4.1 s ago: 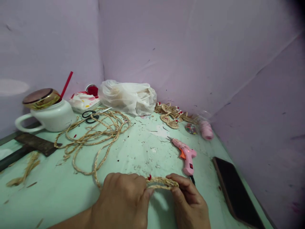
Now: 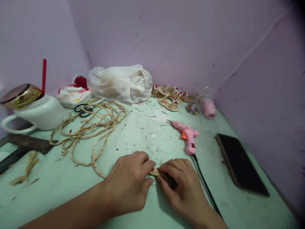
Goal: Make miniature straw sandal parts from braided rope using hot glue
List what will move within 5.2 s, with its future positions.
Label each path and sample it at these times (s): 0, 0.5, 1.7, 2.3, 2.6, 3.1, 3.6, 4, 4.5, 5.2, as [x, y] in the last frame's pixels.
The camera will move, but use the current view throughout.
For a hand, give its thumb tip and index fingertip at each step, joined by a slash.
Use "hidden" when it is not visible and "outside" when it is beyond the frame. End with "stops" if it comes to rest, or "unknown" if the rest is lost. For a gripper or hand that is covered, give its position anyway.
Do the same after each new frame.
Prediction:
braided straw rope: [155, 172] [161, 175] [164, 176] [163, 174] [164, 174] [163, 173] [163, 174] [158, 170] [152, 172] [169, 156]
left hand: [149, 176]/[154, 170] [152, 171]/[152, 177] [154, 169]/[154, 175] [154, 170]/[151, 178] [155, 174]/[153, 179] [156, 174]/[155, 177] [155, 176]/[155, 178] [154, 176]/[154, 178] [149, 175]/[155, 160] [158, 196]/[165, 198]
right hand: [161, 176]/[157, 176] [166, 183]/[164, 177] [177, 182]/[169, 185] [175, 180]/[169, 183] [175, 179]/[169, 174] [174, 180]/[169, 181] [170, 180]/[164, 174] [163, 175]/[161, 180] [163, 176]/[161, 177] [173, 164]/[174, 165]

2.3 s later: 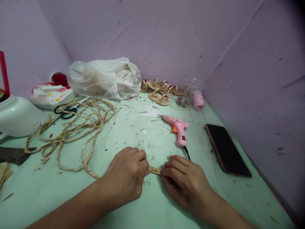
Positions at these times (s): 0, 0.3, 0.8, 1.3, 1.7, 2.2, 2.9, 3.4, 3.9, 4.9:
braided straw rope: [155, 170] [155, 170] [154, 170] [155, 170] [150, 166] [143, 169] [159, 152] [150, 171] [148, 162] [149, 160]
left hand: [145, 168]/[143, 176] [146, 171]/[144, 176] [147, 171]/[146, 175] [146, 173]/[146, 175] [145, 173]/[146, 175] [139, 174]/[145, 157] [149, 194]/[156, 194] [156, 175]/[152, 182] [147, 170]/[145, 168] [144, 167]/[145, 168]
right hand: [166, 175]/[161, 179] [167, 173]/[161, 170] [165, 175]/[161, 176] [161, 175]/[155, 170] [154, 171]/[153, 176] [155, 172]/[153, 173] [163, 159]/[164, 160] [149, 174]/[150, 172] [153, 167]/[159, 160] [159, 162]/[161, 161]

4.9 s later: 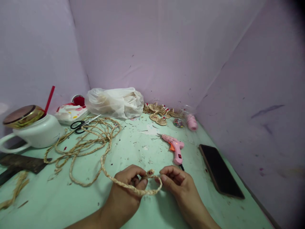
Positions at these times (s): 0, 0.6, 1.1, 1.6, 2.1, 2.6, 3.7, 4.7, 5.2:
braided straw rope: [151, 174] [151, 175] [151, 175] [151, 175] [150, 174] [150, 173] [146, 168] stops
pink hot glue gun: [175, 146] [175, 146] [175, 146] [175, 146] [175, 146] [175, 146] [184, 145] [185, 172] [186, 172]
left hand: [146, 180]/[147, 182] [147, 181]/[148, 182] [146, 180]/[148, 181] [146, 180]/[148, 181] [146, 179]/[147, 179] [146, 179]/[147, 180] [139, 173]/[144, 172] [138, 169]/[143, 167] [139, 170]/[144, 168]
right hand: [159, 175]/[160, 176] [162, 171]/[166, 176] [161, 175]/[162, 175] [171, 170]/[172, 180] [163, 173]/[167, 181] [165, 173]/[167, 162] [179, 156]/[178, 155] [186, 183]/[179, 181] unknown

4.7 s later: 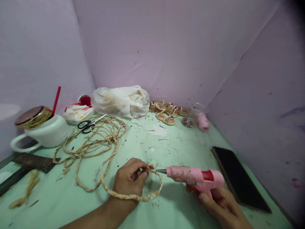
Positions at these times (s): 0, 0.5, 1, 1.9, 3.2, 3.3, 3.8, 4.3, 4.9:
braided straw rope: [151, 169] [152, 170] [152, 170] [150, 172] [154, 177] [152, 170] [150, 168] [153, 172] [154, 176]
pink hot glue gun: [198, 179] [199, 178] [200, 178] [199, 179] [196, 177] [204, 168] [190, 153] stops
left hand: [145, 172]/[150, 170] [146, 173]/[151, 172] [146, 173]/[151, 172] [141, 169]/[149, 167] [144, 173]/[153, 170] [143, 170]/[149, 167] [142, 173]/[147, 173] [144, 177]/[149, 176] [144, 179]/[151, 179]

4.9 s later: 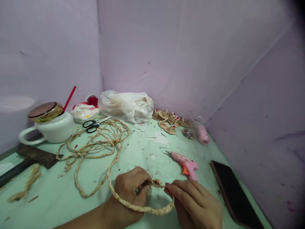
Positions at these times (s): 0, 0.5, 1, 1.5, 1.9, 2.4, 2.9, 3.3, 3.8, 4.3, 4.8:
braided straw rope: [156, 183] [158, 188] [160, 200] [160, 202] [158, 192] [160, 183] [163, 185] [164, 185] [162, 189] [161, 185] [163, 187]
left hand: [145, 185]/[153, 186] [146, 188]/[156, 186] [147, 195]/[156, 200] [148, 197]/[164, 199] [150, 192]/[161, 194] [152, 192]/[159, 191] [161, 192]/[156, 182] [159, 185]/[156, 184] [161, 193]/[157, 189] [155, 182]/[151, 175] [160, 210]/[162, 209]
right hand: [174, 192]/[165, 187] [178, 191]/[171, 189] [164, 194]/[163, 191] [160, 198]/[158, 184] [159, 196]/[160, 174] [162, 180]/[171, 175] [169, 178]/[177, 169] [169, 180]/[178, 169] [166, 183]/[176, 171] [167, 174]/[174, 166] [165, 178]/[171, 164]

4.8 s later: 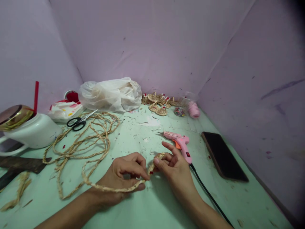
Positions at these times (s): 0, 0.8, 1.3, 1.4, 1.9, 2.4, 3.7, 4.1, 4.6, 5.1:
braided straw rope: [153, 165] [147, 176] [149, 173] [149, 172] [151, 162] [147, 168] [139, 157] [143, 173] [144, 172] [143, 169]
left hand: [149, 186]/[152, 185] [150, 178]/[146, 175] [153, 168]/[149, 176] [153, 166]/[149, 174] [148, 169]/[146, 175] [148, 173]/[143, 178] [136, 165]/[136, 169] [138, 176]/[138, 182] [137, 179]/[141, 176] [137, 173]/[140, 174]
right hand: [154, 157]/[162, 144] [151, 163]/[148, 152] [153, 158]/[151, 151] [153, 158]/[151, 152] [145, 166]/[149, 152] [149, 162]/[149, 152] [160, 156]/[158, 155] [150, 173]/[149, 172] [151, 174]/[150, 171] [156, 175]/[155, 181]

